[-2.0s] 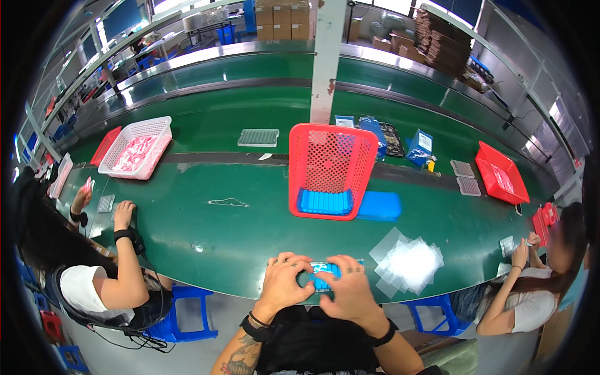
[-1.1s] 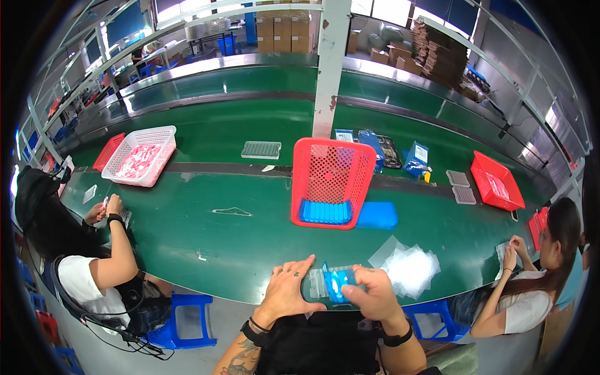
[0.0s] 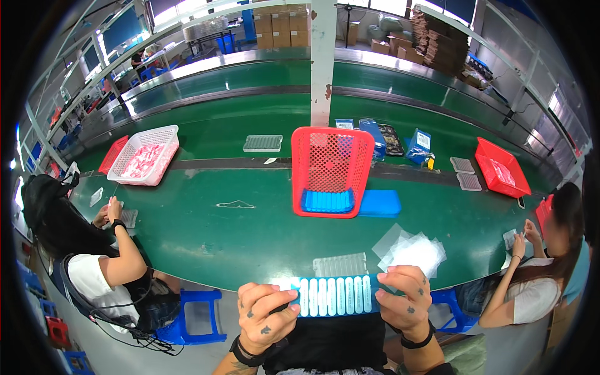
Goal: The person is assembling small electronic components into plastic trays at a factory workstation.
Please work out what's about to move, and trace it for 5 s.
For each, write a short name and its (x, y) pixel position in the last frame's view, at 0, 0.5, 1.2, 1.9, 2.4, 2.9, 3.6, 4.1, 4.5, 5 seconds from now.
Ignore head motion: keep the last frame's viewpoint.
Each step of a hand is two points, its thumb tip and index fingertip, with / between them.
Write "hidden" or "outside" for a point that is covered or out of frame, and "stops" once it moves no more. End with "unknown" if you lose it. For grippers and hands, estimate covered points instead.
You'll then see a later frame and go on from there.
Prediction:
blue adhesive sheet with white pieces: (336, 296) (334, 290) (327, 198) stops
clear ribbed plastic tray: (339, 266) (339, 266) (339, 266) (328, 278) (317, 285) (376, 274) (470, 251) (479, 253) stops
left hand: (292, 304)/(294, 309) (292, 297)/(290, 303) (311, 274)/(303, 267) (328, 292)/(318, 255) (317, 293)/(318, 256) (297, 278)/(295, 266) (301, 277)/(300, 267) (292, 273)/(290, 267) (297, 274)/(295, 268) (298, 273)/(295, 268)
right hand: (381, 290)/(381, 295) (376, 285)/(377, 286) (342, 198)/(344, 193) (345, 294)/(345, 263) (345, 296)/(347, 256) (369, 292)/(378, 259) (461, 262)/(466, 238) (338, 279)/(338, 274) stops

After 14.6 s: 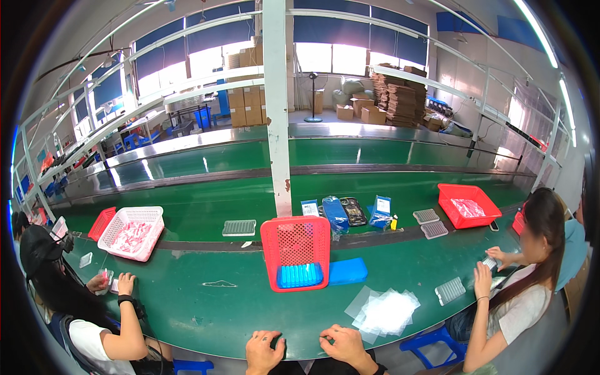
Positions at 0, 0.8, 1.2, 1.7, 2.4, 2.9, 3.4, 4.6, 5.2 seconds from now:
clear ribbed plastic tray: (489, 263) (489, 263) (388, 264) (377, 308) (323, 336) stops
blue adhesive sheet with white pieces: hidden hidden hidden hidden (349, 269) (329, 315) (345, 366) (250, 357) (322, 344)
clear backing film: hidden hidden hidden hidden hidden (329, 315) (346, 365) (387, 309) hidden
left hand: (282, 339)/(279, 335) (281, 341)/(277, 337) (281, 340)/(278, 336) (302, 348)/(292, 331) (317, 352)/(306, 324) (309, 331)/(305, 317) (317, 357)/(318, 355) (238, 360)/(237, 356) (296, 348)/(293, 345)
right hand: (322, 339)/(322, 337) (330, 336)/(330, 330) (397, 272)/(391, 247) (387, 314)/(380, 298) (354, 293)/(347, 264) (347, 351)/(338, 310) (327, 353)/(317, 341) (398, 304)/(401, 297) (339, 346)/(336, 343)

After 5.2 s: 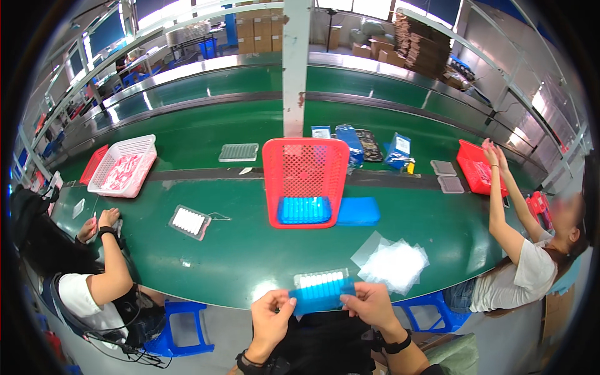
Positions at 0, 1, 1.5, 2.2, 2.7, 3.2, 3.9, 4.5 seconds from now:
blue adhesive sheet with white pieces: (322, 296) (323, 286) (316, 285) (311, 283) (318, 283) (307, 285) (318, 285) (306, 211)
left hand: (293, 298)/(290, 294) (295, 296)/(295, 286) (289, 296)/(287, 286) (289, 291)/(288, 282) (289, 291)/(288, 282) (299, 303)/(288, 263) (309, 303)/(293, 262) (311, 303)/(300, 271)
right hand: (340, 301)/(337, 295) (339, 289)/(339, 286) (348, 279)/(350, 269) (306, 302)/(299, 284) (347, 293)/(347, 275) (324, 283)/(334, 283) (328, 277)/(339, 283) (314, 204)/(327, 207)

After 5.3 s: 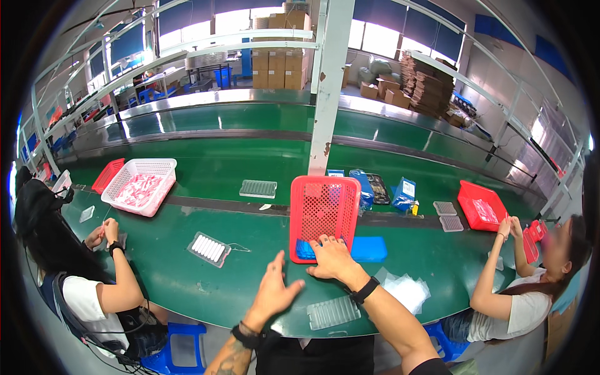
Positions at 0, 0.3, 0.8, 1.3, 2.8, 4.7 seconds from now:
clear ribbed plastic tray: (334, 312) (334, 312) (334, 312) (334, 312) (334, 312) (444, 291)
blue adhesive sheet with white pieces: (315, 248) (309, 260) (310, 255) (333, 259) (387, 352) (407, 366)
stack of filled blue sheets: (315, 250) (309, 262) (311, 255) (334, 259) (388, 355) (411, 366)
left hand: (303, 284)/(282, 253) (294, 256)/(289, 252) (290, 258)/(289, 255) (292, 258)/(290, 255) (331, 261)/(331, 236) (434, 302)/(431, 282)
right hand: (310, 270)/(315, 243) (319, 270)/(311, 250) (320, 255)/(316, 249) (327, 265)/(326, 255) (379, 361)/(380, 350) outside/(395, 371)

